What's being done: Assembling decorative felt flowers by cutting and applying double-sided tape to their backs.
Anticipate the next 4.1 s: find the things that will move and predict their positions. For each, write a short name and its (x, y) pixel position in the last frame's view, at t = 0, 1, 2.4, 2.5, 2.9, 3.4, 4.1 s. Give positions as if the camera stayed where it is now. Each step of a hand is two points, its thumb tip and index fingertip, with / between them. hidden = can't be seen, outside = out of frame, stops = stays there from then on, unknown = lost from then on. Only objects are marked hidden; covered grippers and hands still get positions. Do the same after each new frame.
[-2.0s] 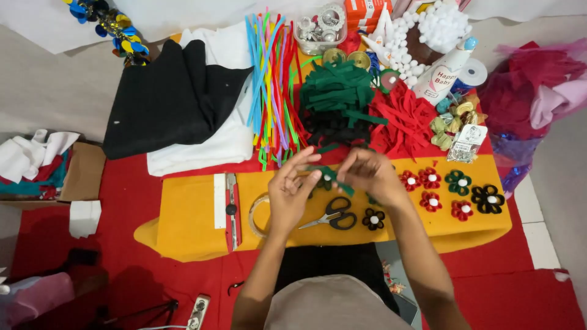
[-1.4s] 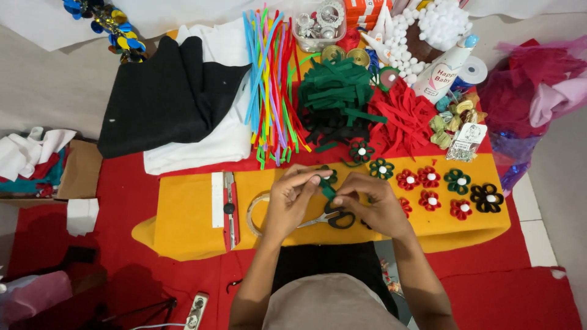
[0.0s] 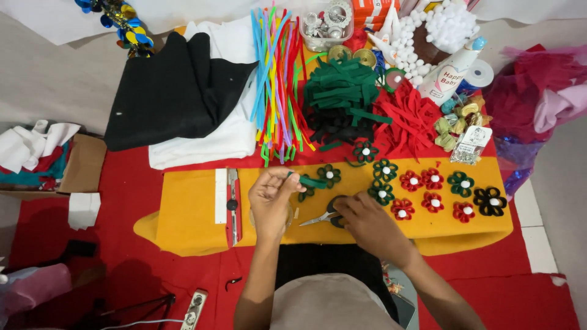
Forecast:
green felt strip (petal): (310, 182) (320, 180) (329, 184) (329, 184) (363, 164) (347, 193) (344, 212)
black-handled scissors: (328, 216) (344, 220) (330, 222) stops
left hand: (294, 175)/(294, 170) (300, 172)/(303, 172) (317, 179)/(313, 182) (321, 181)/(314, 185) (328, 153)/(328, 152) (333, 190)/(335, 182) (342, 204)/(344, 195)
right hand: (341, 224)/(334, 210) (377, 256)/(323, 225) (337, 187)/(339, 174) (339, 184)/(342, 175) (377, 165)/(375, 161) (360, 188)/(358, 181) (343, 200)/(351, 195)

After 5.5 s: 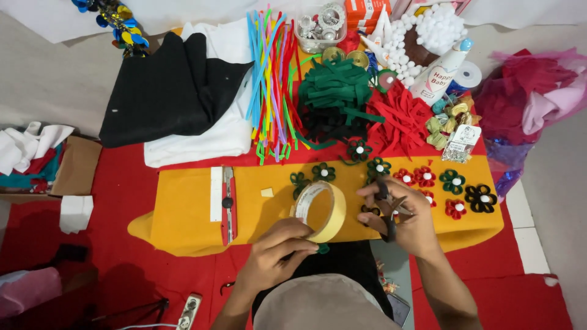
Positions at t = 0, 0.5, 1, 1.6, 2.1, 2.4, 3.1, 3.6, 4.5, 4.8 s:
green felt strip (petal): (322, 248) (321, 248) (320, 248) (324, 256) (329, 259) (322, 268) (306, 263) (307, 266) (270, 213) (299, 222)
black-handled scissors: (389, 211) (355, 199) (344, 196) (362, 180) (370, 193) (364, 183) (359, 231) (360, 231) (362, 198) (353, 206)
roll of double-sided tape: (320, 212) (310, 214) (308, 214) (316, 219) (321, 221) (322, 228) (306, 221) (307, 225) (251, 191) (260, 195)
small cut piece of tape: hidden hidden hidden hidden hidden (343, 207) (331, 203) (333, 206) (346, 179) (331, 195)
left hand: (313, 251)/(316, 245) (313, 250)/(314, 247) (311, 250)/(311, 245) (314, 253)/(315, 249) (319, 257)/(320, 254) (313, 263)/(312, 259) (295, 261)/(295, 257) (297, 264)/(297, 260) (267, 215)/(264, 214) (295, 224)/(294, 222)
right hand: (357, 216)/(360, 195) (334, 201)/(334, 196) (330, 194)/(334, 194) (339, 199)/(336, 194) (344, 203)/(350, 203) (347, 203)/(349, 202) (341, 260)/(360, 235) (339, 257)/(360, 239) (347, 215)/(381, 216) (341, 220)/(374, 220)

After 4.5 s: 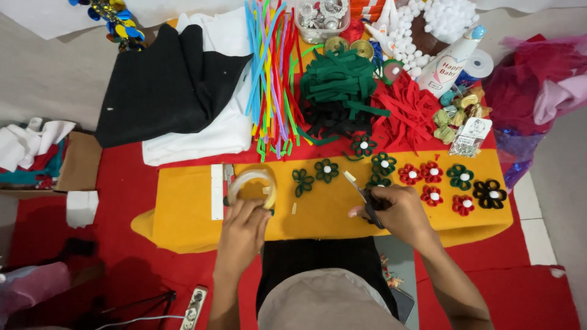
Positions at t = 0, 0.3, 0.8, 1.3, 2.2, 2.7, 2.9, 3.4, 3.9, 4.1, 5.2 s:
green felt strip (petal): (271, 212) (301, 223) (324, 222) (324, 222) (339, 227) (339, 225) (324, 214) (331, 199) (334, 206) (314, 187) (322, 192)
black-handled scissors: (366, 198) (357, 207) (350, 220) (343, 217) (318, 219) stops
small cut piece of tape: (349, 177) (334, 194) (323, 215) (324, 217) (335, 223) (335, 218) (355, 199) (345, 188) (338, 191) (353, 194) (330, 194)
left hand: (269, 215)/(266, 214) (297, 225)/(295, 224) (318, 221)/(317, 216) (320, 221)/(319, 217) (329, 231)/(329, 226) (336, 231)/(332, 227) (321, 217)/(315, 216) (325, 200)/(325, 194) (332, 212)/(331, 200) (313, 191)/(310, 173) (328, 200)/(323, 191)
right hand: (350, 214)/(386, 214) (345, 219)/(379, 219) (340, 230)/(362, 216) (355, 219)/(356, 208) (343, 218)/(334, 214) (339, 214)/(340, 214) (360, 200)/(361, 197) (333, 205)/(349, 188) (337, 213)/(340, 189) (356, 195)/(360, 192) (332, 190)/(335, 191)

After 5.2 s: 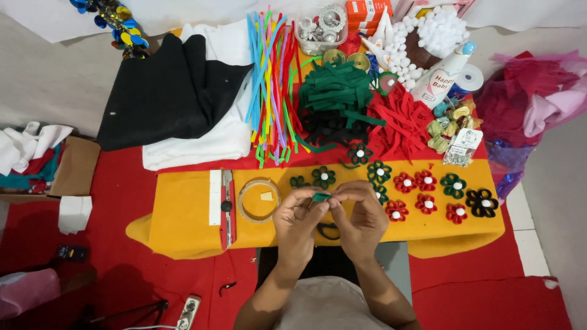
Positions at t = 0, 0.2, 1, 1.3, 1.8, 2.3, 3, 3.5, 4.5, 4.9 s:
green felt strip (petal): (320, 197) (319, 198) (325, 216) (315, 207) (295, 195) (300, 197) (294, 196) (295, 195) (295, 193) (296, 190)
left hand: (326, 205)/(321, 196) (324, 204)/(322, 198) (331, 223)/(333, 205) (323, 212)/(322, 202) (289, 196)/(293, 190) (291, 198)/(302, 192) (286, 189)/(290, 190) (289, 184)/(292, 185) (292, 199)/(287, 193) (294, 193)/(291, 188)
right hand: (330, 195)/(333, 196) (332, 200)/(333, 200) (333, 212)/(337, 212) (342, 204)/(344, 205) (323, 196)/(319, 187) (305, 200)/(303, 197) (324, 193)/(322, 191) (308, 189)/(308, 184) stops

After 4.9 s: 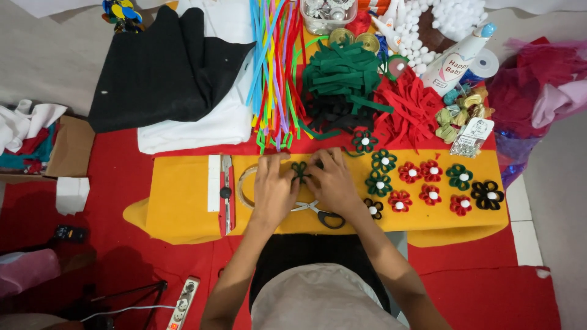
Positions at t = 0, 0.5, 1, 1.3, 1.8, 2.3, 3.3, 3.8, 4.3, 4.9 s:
white pom-pom: hidden hidden hidden hidden hidden hidden hidden (346, 125) (300, 173) (300, 174)
left hand: (296, 181)/(293, 176) (294, 179)/(297, 173) (295, 182)/(295, 171) (295, 179)/(294, 174) (287, 194)/(291, 159) (292, 190)/(295, 165) (270, 170)/(275, 155) (298, 192)/(291, 159) (295, 192)/(297, 161) (295, 192)/(297, 162)
right hand: (307, 177)/(309, 175) (313, 171)/(310, 169) (309, 171)/(308, 169) (307, 172)/(308, 170) (320, 178)/(317, 168) (316, 177)/(314, 171) (402, 58)/(406, 49) (352, 128)/(345, 119) (302, 175)/(302, 170) (299, 173)/(299, 171)

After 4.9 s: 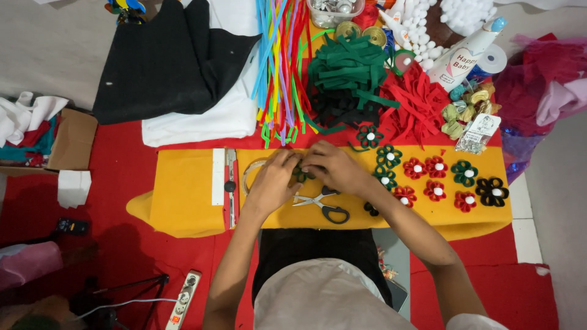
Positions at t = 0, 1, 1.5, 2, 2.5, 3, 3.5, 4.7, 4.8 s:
black-handled scissors: hidden (359, 215) (389, 182) (397, 177) (397, 182) (381, 190) (329, 213) (331, 203) (331, 203)
green felt strip: hidden hidden hidden hidden hidden hidden hidden (368, 75) (364, 95)
left hand: (299, 188)/(301, 157) (295, 201)/(292, 199) (291, 201)/(290, 202) (284, 214)/(279, 205) (330, 264)/(327, 265) (334, 256)/(315, 264) (272, 198)/(266, 188) (281, 178)/(272, 167) (297, 169)/(291, 151)
right hand: (304, 168)/(304, 167) (371, 236)/(370, 204) (393, 203)/(402, 178) (398, 201)/(412, 178) (395, 203)/(410, 179) (380, 212)/(391, 187) (342, 216)/(335, 199) (370, 57)/(368, 58) (366, 81)/(364, 79)

